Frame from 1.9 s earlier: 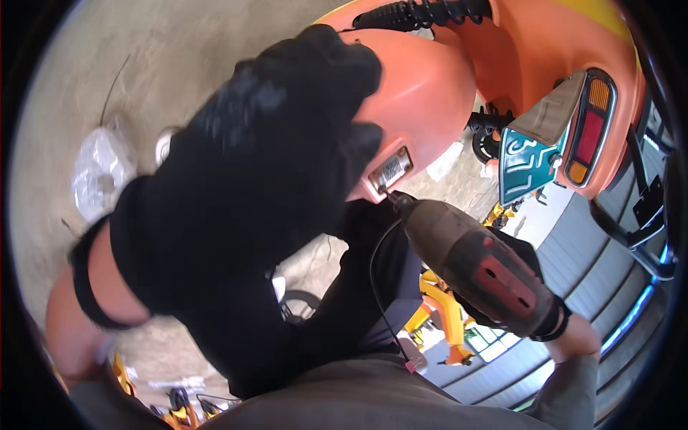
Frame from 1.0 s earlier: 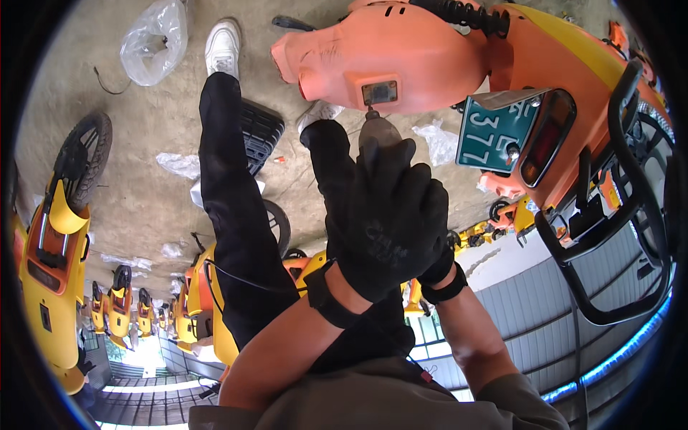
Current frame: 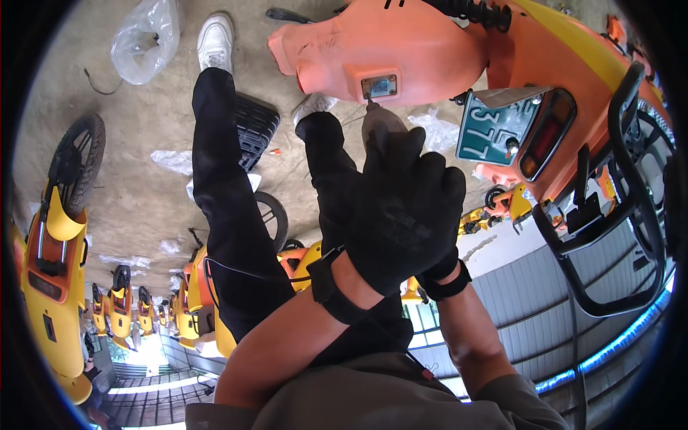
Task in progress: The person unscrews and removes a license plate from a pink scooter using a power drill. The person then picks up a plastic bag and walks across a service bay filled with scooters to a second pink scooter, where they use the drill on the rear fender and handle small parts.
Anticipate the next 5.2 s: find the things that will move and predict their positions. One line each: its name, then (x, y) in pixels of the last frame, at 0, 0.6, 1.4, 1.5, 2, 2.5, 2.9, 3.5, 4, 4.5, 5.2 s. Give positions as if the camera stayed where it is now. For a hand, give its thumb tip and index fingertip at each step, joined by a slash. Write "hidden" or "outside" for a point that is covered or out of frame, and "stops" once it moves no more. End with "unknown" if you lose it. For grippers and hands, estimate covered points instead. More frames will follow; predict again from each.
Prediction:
red and grey power drill: (384, 127) (440, 203) (412, 201) (407, 196) (385, 196) (349, 176) (385, 185) (387, 184) (419, 205) (489, 183) (496, 81)
clear plastic bag of small parts: (144, 42) (144, 42) (144, 42) (144, 42) (144, 42) (144, 42) (144, 42) (133, 38) (84, 108) (162, 322) (266, 334)
long black-handled screwdriver: (290, 15) (290, 15) (290, 15) (290, 15) (290, 15) (290, 15) (295, 25) (191, 37) (162, 59) (178, 263) (254, 297)
left hand: (438, 196)/(433, 177) (403, 159)/(394, 137) (183, 20)/(199, 10) (180, 43)/(188, 32) (160, 123)/(159, 127) (269, 36)/(271, 17) (280, 26)/(284, 18) (185, 52)/(179, 40) (167, 96)/(157, 98) (195, 267)/(194, 265) (269, 290)/(270, 283)
right hand: (391, 205)/(394, 184) (409, 241)/(415, 218) (391, 223)/(395, 209) (385, 219)/(390, 204) (369, 213)/(371, 213) (340, 196)/(353, 176) (368, 204)/(373, 193) (375, 202)/(381, 189) (405, 239)/(416, 225) (473, 215)/(482, 200) (486, 110)/(491, 108)

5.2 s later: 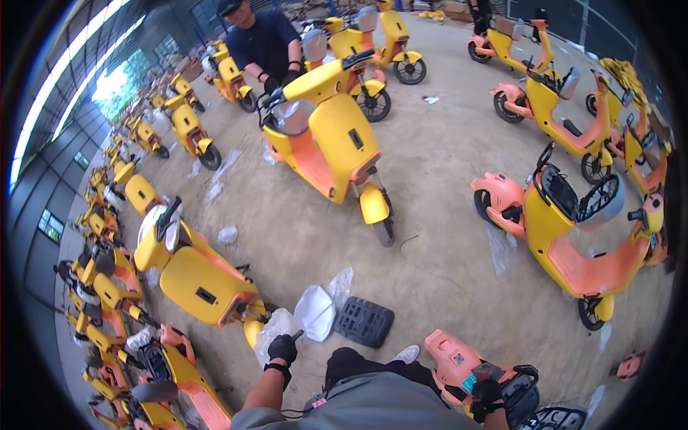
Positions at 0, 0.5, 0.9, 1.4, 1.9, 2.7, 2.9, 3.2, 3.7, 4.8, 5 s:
red and grey power drill: (484, 374) (453, 381) (440, 399) (458, 372) (464, 369) (473, 326) (473, 309) (482, 312) (510, 271) (496, 256) (481, 224)
clear plastic bag of small parts: (275, 331) (257, 360) (256, 361) (268, 346) (289, 332) (320, 248) (323, 241) (327, 247) (374, 208) (423, 115) (432, 103)
long black-handled screwdriver: (302, 329) (276, 355) (276, 361) (281, 345) (287, 328) (331, 261) (335, 256) (340, 262) (376, 226) (423, 129) (433, 118)
left hand: (293, 341)/(292, 342) (270, 371)/(269, 374) (270, 374)/(268, 377) (275, 362)/(273, 365) (281, 347)/(278, 351) (318, 274)/(316, 277) (323, 269)/(318, 273) (321, 275)/(329, 267) (359, 240)/(366, 232) (406, 131)/(411, 133) (418, 119)/(414, 120)
right hand: (474, 383)/(474, 386) (445, 390)/(444, 395) (429, 413)/(431, 413) (448, 389)/(451, 389) (450, 383)/(457, 387) (462, 344)/(461, 342) (462, 321)/(462, 325) (471, 326)/(472, 328) (503, 279)/(503, 283) (484, 253)/(484, 256) (470, 218)/(468, 222)

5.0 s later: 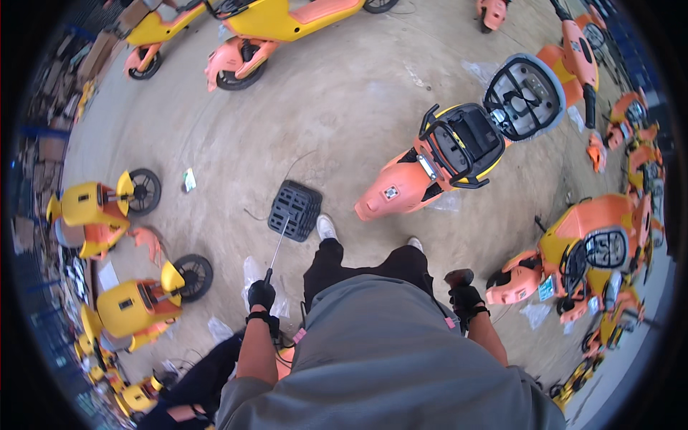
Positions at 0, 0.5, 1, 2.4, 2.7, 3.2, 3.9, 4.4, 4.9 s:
red and grey power drill: (459, 278) (420, 306) (425, 283) (313, 309) (300, 308) (304, 307) (296, 293) (312, 244) (319, 231)
clear plastic bag of small parts: (258, 275) (243, 226) (221, 230) (290, 116) (300, 124) (278, 123) (299, 97) (341, 72) (341, 82)
long black-handled screwdriver: (272, 264) (260, 224) (239, 227) (301, 127) (307, 138) (283, 127) (312, 99) (344, 93) (344, 96)
left hand: (269, 285)/(267, 288) (251, 242)/(248, 245) (230, 246)/(227, 249) (281, 127)/(276, 127) (285, 135)/(281, 134) (263, 128)/(258, 127) (293, 94)/(292, 93) (330, 80)/(342, 89) (331, 86)/(340, 93)
right hand: (451, 292)/(452, 292) (409, 317)/(412, 320) (415, 295)/(415, 294) (297, 306)/(297, 308) (282, 302)/(280, 306) (289, 301)/(291, 303) (283, 283)/(284, 286) (298, 238)/(296, 245) (305, 226)/(303, 233)

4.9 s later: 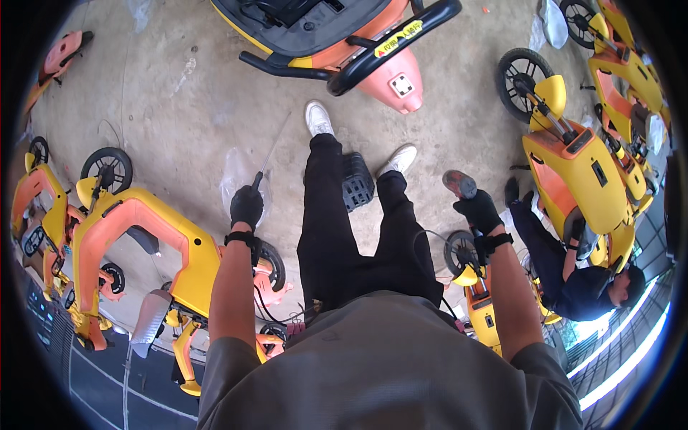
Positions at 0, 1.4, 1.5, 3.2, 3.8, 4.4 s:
red and grey power drill: (459, 184) (458, 141) (460, 138) hidden hidden hidden
clear plastic bag of small parts: (241, 177) (261, 132) stops
long black-handled screwdriver: (261, 170) (260, 156) (260, 155) (243, 146) (272, 152) (328, 213)
left hand: (255, 193)/(259, 176) (269, 177)/(260, 168) (268, 176)/(260, 170) (255, 158)/(242, 151) (274, 153)/(267, 156) (321, 217)/(307, 222)
right hand: (458, 205)/(462, 204) (457, 160)/(462, 161) (459, 156)/(463, 157) (431, 116)/(428, 106) (421, 120)/(418, 112) (416, 118)/(413, 112)

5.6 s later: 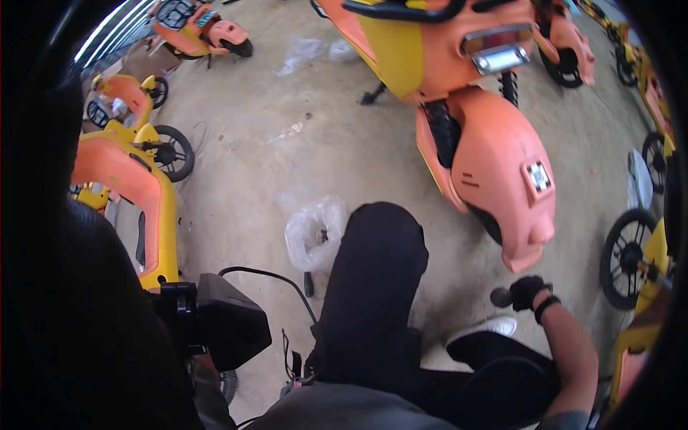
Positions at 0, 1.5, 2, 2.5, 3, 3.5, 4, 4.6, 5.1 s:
red and grey power drill: hidden (623, 215) (602, 201) (599, 204) (608, 196) (629, 202) (622, 228) (577, 234) (591, 204)
right hand: (514, 309)/(515, 299) (615, 263)/(614, 235) (600, 238)/(596, 214) (602, 239)/(600, 213) (611, 231)/(609, 198) (610, 237)/(604, 202) (596, 259)/(593, 226) (553, 262)/(560, 241) (575, 229)/(568, 205)

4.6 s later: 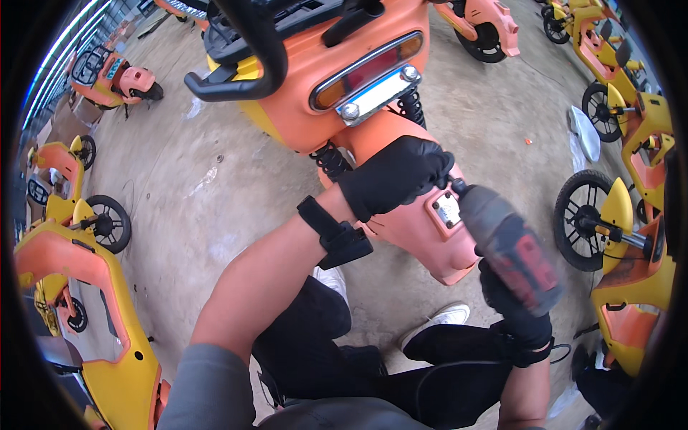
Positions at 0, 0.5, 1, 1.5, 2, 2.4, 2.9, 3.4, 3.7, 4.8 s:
red and grey power drill: (509, 249) (518, 227) (519, 220) (535, 223) (528, 222) (527, 223) (485, 242) (482, 237) (478, 236) (510, 255)
left hand: (440, 173)/(444, 178) (442, 153)/(436, 157) (442, 132)/(432, 151) (434, 121)/(443, 123) (454, 141)/(462, 128) (426, 114)/(442, 119) (407, 76)/(432, 95) (467, 119)/(466, 118) (480, 171)/(476, 162) (426, 199)/(431, 194)
right hand: (482, 286)/(489, 259) (497, 264)/(489, 230) (503, 254)/(478, 222) (522, 256)/(489, 227) (518, 258)/(483, 231) (516, 267)/(479, 234) (455, 286)/(434, 251) (441, 287)/(423, 274) (445, 288)/(424, 280) (497, 301)/(472, 262)

